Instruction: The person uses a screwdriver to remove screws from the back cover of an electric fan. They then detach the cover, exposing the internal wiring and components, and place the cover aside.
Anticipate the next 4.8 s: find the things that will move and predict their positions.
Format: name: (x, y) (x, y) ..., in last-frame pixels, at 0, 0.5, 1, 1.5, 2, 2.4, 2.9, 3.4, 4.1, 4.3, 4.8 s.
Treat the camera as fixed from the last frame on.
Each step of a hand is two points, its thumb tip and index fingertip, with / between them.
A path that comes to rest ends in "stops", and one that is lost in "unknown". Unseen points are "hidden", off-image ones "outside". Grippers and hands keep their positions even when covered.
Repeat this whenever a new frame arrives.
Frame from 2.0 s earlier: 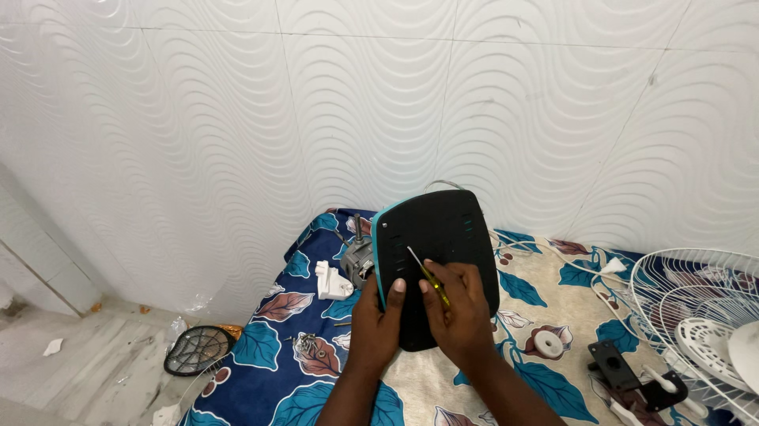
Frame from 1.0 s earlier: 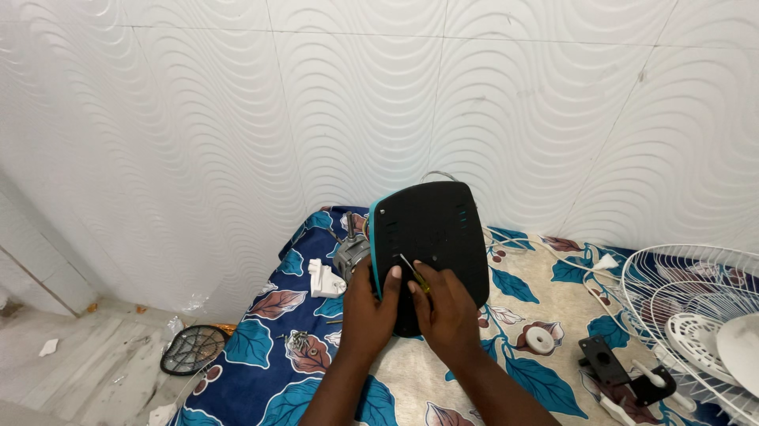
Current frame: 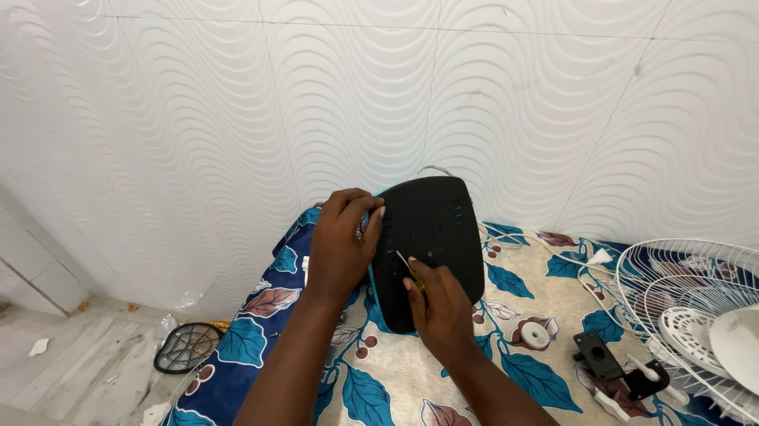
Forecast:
yellow screwdriver: (417, 279) (418, 279) (418, 279) (419, 279) (420, 273) (420, 274) (420, 274) (390, 285) (352, 328) stops
teal fan base with wiring: (372, 284) (371, 284) (372, 283) (374, 283) (372, 237) (371, 237) (371, 240) stops
small silver screw: hidden hidden hidden hidden (361, 216) (348, 248) (306, 291) hidden hidden hidden hidden
left hand: (382, 210)/(379, 201) (387, 209)/(376, 201) (390, 205)/(373, 207) (396, 203)/(372, 201) (365, 207)/(356, 216) (349, 250)/(346, 241) (303, 296)/(304, 287) (302, 315)/(302, 310) (307, 320)/(306, 314) stops
right hand: (408, 282)/(412, 260) (407, 283)/(411, 262) (408, 283)/(413, 260) (408, 282)/(413, 260) (411, 280)/(415, 255) (411, 279)/(414, 255) (411, 279)/(415, 257) (391, 297)/(392, 277) (351, 353)/(340, 328) (353, 353)/(343, 327) (353, 352)/(348, 330)

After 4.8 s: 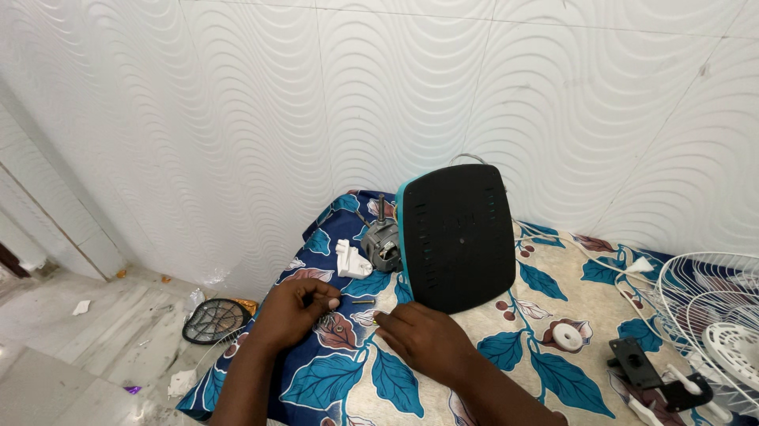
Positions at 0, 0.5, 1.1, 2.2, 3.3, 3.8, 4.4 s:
yellow screwdriver: (382, 316) (387, 316) (507, 254) hidden hidden hidden hidden
teal fan base with wiring: (401, 231) (401, 231) (400, 221) (397, 210) (404, 208) (410, 206) (410, 214)
left hand: (335, 304)/(337, 298) (332, 292)/(332, 288) (417, 270)/(395, 250) (412, 241)/(392, 237) (421, 243)/(391, 241) (424, 244)/(395, 242) (417, 263)/(399, 271)
right hand: (379, 339)/(376, 317) (384, 328)/(385, 311) (498, 250)/(494, 265) (484, 251)/(501, 236) (466, 264)/(507, 242) (470, 264)/(510, 241) (471, 274)/(508, 244)

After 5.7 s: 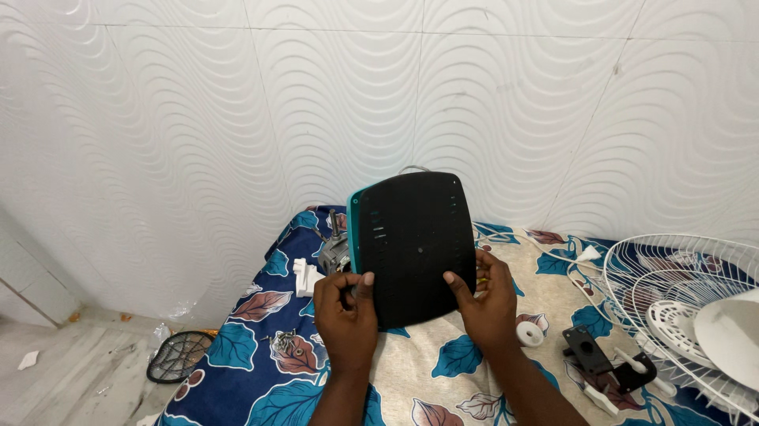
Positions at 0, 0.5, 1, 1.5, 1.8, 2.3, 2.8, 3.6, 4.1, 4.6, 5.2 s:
black plastic fan cover: (417, 250) (428, 252) (450, 262) (488, 282) (529, 288) (581, 292) (615, 296) (656, 314) (685, 325) stops
left hand: (371, 277)/(361, 283) (377, 282)/(369, 280) (392, 281)/(387, 277) (426, 282)/(420, 281) (467, 281)/(461, 280) (514, 276)/(509, 271) (551, 280)/(545, 270) (597, 302)/(590, 287) (635, 315)/(628, 299) (637, 319)/(624, 300) (647, 324)/(635, 304)
right hand: (447, 275)/(474, 252) (463, 274)/(482, 255) (499, 293)/(513, 271) (546, 313)/(549, 307) (594, 327)/(597, 320) (649, 335)/(652, 328) (693, 340)/(694, 331) (730, 360)/(739, 350) outside (753, 367)/(757, 368) (750, 364)/(758, 368)

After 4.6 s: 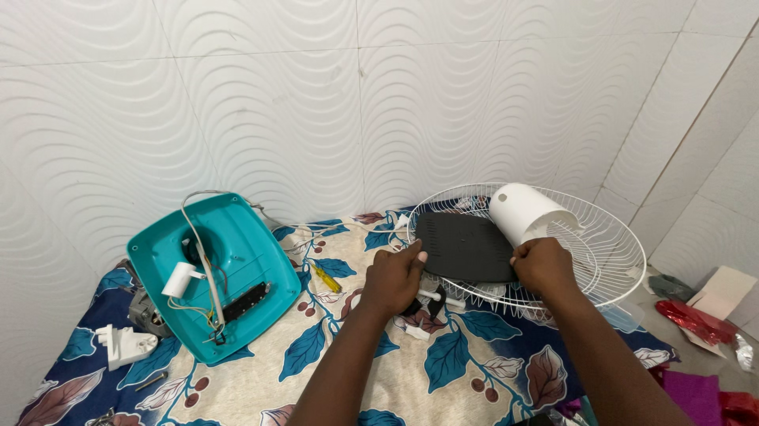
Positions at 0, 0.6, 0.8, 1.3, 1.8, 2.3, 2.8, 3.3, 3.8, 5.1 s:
left hand: (424, 257)/(420, 245) (428, 258)/(424, 246) (428, 259)/(424, 246) (417, 258)/(414, 247) (370, 260)/(370, 249) (329, 273)/(329, 261) (312, 294)/(312, 278) (327, 304)/(329, 289) (329, 305)/(332, 288) (316, 291)/(315, 272)
right hand: (511, 261)/(515, 261) (506, 260)/(513, 261) (505, 257)/(512, 257) (493, 244)/(501, 247) (439, 245)/(445, 238) (389, 253)/(393, 246) (341, 280)/(344, 269) (340, 298)/(343, 279) (339, 297)/(334, 278) (317, 295)/(318, 279)

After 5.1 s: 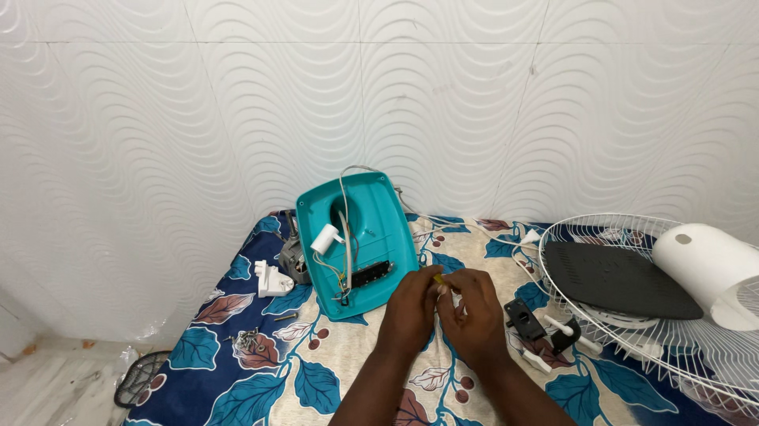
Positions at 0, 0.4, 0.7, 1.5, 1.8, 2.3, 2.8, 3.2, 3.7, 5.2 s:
yellow screwdriver: (439, 280) (433, 288) (428, 286) (422, 284) (422, 284) (419, 283) (408, 276) (405, 273) (409, 273) (414, 277)
left hand: (437, 286)/(440, 268) (425, 291)/(427, 272) (389, 291)/(389, 279) (363, 283)/(343, 269) (320, 273)/(305, 263) (318, 279)/(308, 266) stops
right hand: (442, 291)/(447, 275) (428, 297)/(434, 280) (429, 296)/(437, 282) (427, 297)/(432, 281) (426, 296)/(434, 280) (424, 297)/(427, 283) (416, 296)/(407, 272) (405, 279)/(412, 281) (410, 281)/(414, 267) (402, 277)/(411, 273)

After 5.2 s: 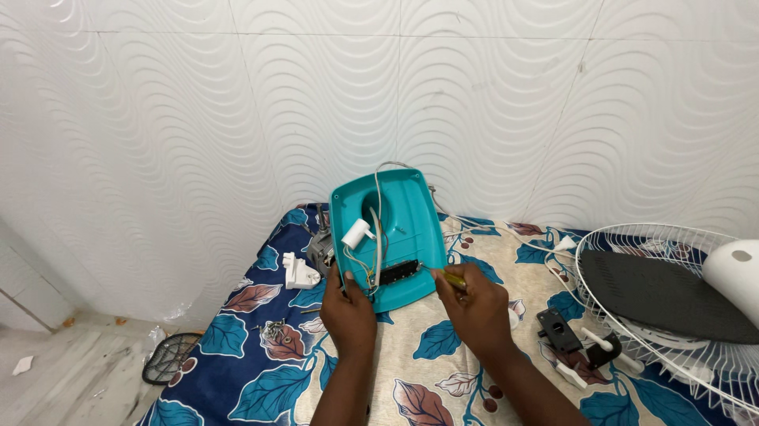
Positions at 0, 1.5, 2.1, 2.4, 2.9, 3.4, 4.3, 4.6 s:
right hand: (436, 277)/(445, 273) (439, 279)/(449, 279) (438, 270)/(446, 271) (438, 273)/(447, 271) (440, 279)/(442, 269) (435, 292)/(433, 277) (439, 270)/(455, 284) (438, 277)/(455, 285)

